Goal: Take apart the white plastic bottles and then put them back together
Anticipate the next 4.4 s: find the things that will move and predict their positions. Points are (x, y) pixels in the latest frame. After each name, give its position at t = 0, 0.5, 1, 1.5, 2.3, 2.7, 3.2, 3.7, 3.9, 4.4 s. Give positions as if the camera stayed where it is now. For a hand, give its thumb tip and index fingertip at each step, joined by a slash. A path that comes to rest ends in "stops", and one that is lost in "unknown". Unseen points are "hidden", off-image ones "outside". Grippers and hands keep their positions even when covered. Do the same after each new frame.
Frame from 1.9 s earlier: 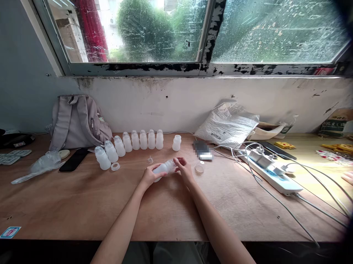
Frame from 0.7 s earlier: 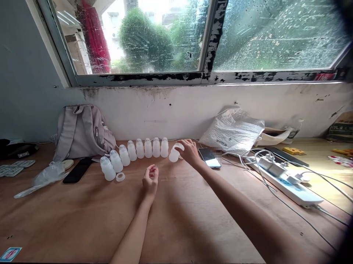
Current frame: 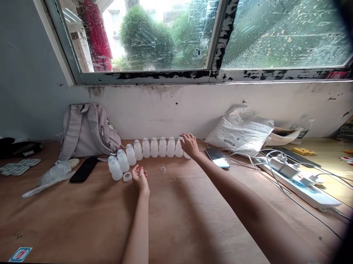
white screw collar ring: (127, 177) (134, 175) (173, 178) (173, 175) (178, 179) (178, 178) (180, 179) stops
clear silicone nipple: (163, 169) (165, 169) (189, 175) (183, 176) (177, 178) (178, 177) (179, 178) (180, 179) stops
left hand: (141, 169)/(138, 166) (142, 172)/(137, 169) (172, 176)/(170, 175) (170, 172)/(171, 171) (174, 174)/(176, 174) (179, 178)/(178, 175) (181, 181)/(180, 173) (185, 187)/(181, 174) stops
right hand: (180, 141)/(178, 138) (167, 170)/(167, 168) (187, 176)/(188, 172) (183, 177)/(181, 173) (181, 177)/(179, 174) (181, 176)/(179, 177) (181, 176)/(180, 176) (181, 176)/(181, 178) (181, 177)/(180, 178) (181, 179)/(178, 179)

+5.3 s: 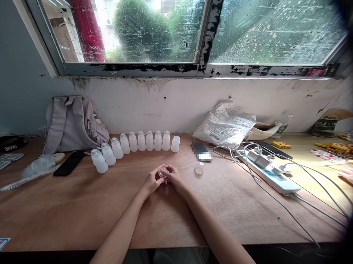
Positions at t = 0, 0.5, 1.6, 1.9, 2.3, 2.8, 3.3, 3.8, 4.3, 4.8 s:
white baby bottle body: (175, 144) (175, 144) (175, 144) (175, 144) (175, 144) (175, 144) (165, 159) (164, 164) stops
white screw collar ring: (163, 173) (161, 170) (162, 170) (160, 169) (151, 162) (150, 162) (148, 160) (153, 161) (153, 162) (153, 165)
clear silicone nipple: (163, 172) (161, 170) (162, 170) (160, 169) (151, 163) (150, 162) (148, 161) hidden hidden hidden
left hand: (164, 179)/(165, 165) (161, 171)/(162, 166) (159, 171)/(162, 169) (158, 170)/(159, 167) (153, 164)/(150, 161) (151, 163)/(151, 160) (145, 160)/(146, 157) (150, 161)/(150, 156) (152, 162)/(151, 157) (152, 163)/(152, 160)
right hand: (162, 169)/(162, 170) (161, 170)/(163, 169) (162, 170)/(164, 171) (162, 170)/(164, 168) (171, 160)/(176, 155) (172, 148)/(177, 145) (166, 165)/(171, 157) (166, 171)/(167, 161) (167, 171)/(167, 161) (172, 171)/(166, 162)

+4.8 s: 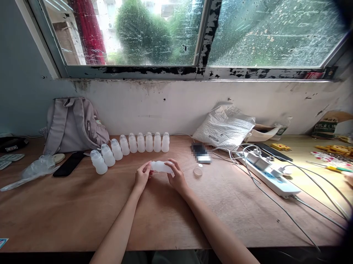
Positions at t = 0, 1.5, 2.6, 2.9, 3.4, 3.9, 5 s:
left hand: (151, 164)/(151, 161) (148, 163)/(141, 160) (148, 163)/(148, 163) (146, 163)/(147, 160) (145, 163)/(145, 162) (145, 165)/(144, 160) (151, 165)/(153, 160)
right hand: (171, 172)/(164, 164) (162, 174)/(164, 165) (164, 174)/(164, 164) (162, 175)/(165, 164) (163, 175)/(164, 164) (163, 175)/(164, 164) (163, 171)/(164, 174)

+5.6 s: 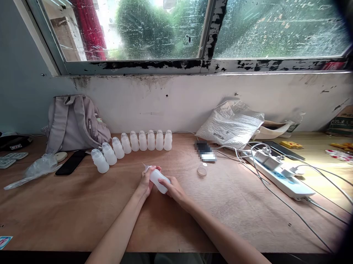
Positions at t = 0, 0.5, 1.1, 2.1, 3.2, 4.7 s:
white baby bottle body: (160, 181) (161, 171) (155, 171) (164, 174) (164, 179) (167, 172)
white screw collar ring: (151, 172) (155, 160) (155, 159) (173, 170) (173, 175) (171, 163)
clear silicone nipple: (147, 167) (153, 154) (155, 152) hidden hidden hidden
clear plastic bottle cap: (202, 170) (202, 170) hidden (176, 167) (176, 173) (173, 160)
left hand: (155, 167)/(157, 167) (156, 164)/(161, 164) (159, 167)/(155, 162) (165, 174)/(164, 169) (163, 172)/(165, 172) (156, 167)/(158, 162)
right hand: (160, 178)/(161, 186) (162, 173)/(161, 179) (192, 166)/(192, 159) (177, 161)/(175, 166) (178, 165)/(177, 172) (162, 177)/(165, 168)

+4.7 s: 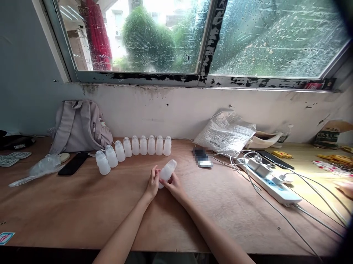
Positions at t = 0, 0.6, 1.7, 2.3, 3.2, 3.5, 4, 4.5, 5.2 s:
white baby bottle body: (166, 175) (178, 155) (176, 149) (176, 149) (176, 149) (176, 149) (176, 149) (177, 149) (162, 176)
white screw collar ring: (171, 166) (180, 148) (177, 142) (178, 142) (178, 142) (178, 142) (178, 142) (179, 143) (168, 161)
clear plastic bottle cap: (173, 164) (180, 146) (178, 140) (178, 140) (178, 140) (178, 140) (178, 140) (179, 141) (169, 156)
left hand: (156, 170)/(158, 166) (152, 169)/(154, 168) (155, 168)/(157, 168) (155, 169)/(157, 168) (162, 177)/(163, 171) (164, 169)/(165, 168) (164, 169)/(167, 167) (163, 169)/(167, 167) (164, 168)/(169, 171)
right hand: (161, 180)/(164, 172) (177, 159)/(179, 155) (177, 155)/(180, 149) (191, 160)/(193, 154) (172, 174)/(170, 173) (170, 172)/(169, 173) (172, 167)/(169, 166) (177, 144)/(179, 137) (166, 152)/(169, 155)

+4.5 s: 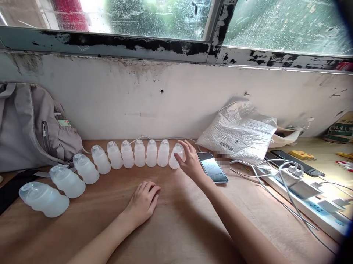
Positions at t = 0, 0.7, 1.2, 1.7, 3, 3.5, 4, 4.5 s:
white baby bottle body: (175, 158) (155, 209) (152, 205) (150, 202) (147, 232) (152, 223) (148, 225) (144, 230)
white screw collar ring: (179, 150) (163, 186) (164, 186) (158, 180) (161, 200) (162, 198) (158, 201) (157, 209)
clear silicone nipple: hidden (166, 177) (163, 175) (161, 173) (166, 189) (165, 188) (163, 193) (163, 203)
clear plastic bottle cap: (179, 147) (166, 178) (166, 181) hidden (179, 178) hidden hidden hidden
left hand: (157, 195)/(162, 190) (158, 203)/(166, 208) (149, 193)/(160, 210) (148, 189)/(161, 202) (153, 214)/(161, 232) (154, 220)/(166, 223) (149, 223)/(162, 222) (148, 236)/(156, 238)
right hand: (177, 152)/(179, 141) (161, 172)/(165, 176) (162, 171)/(166, 177) (182, 156)/(185, 155) (164, 219)/(142, 187) (163, 177)/(167, 183) (165, 186)/(170, 191) (165, 197)/(166, 199)

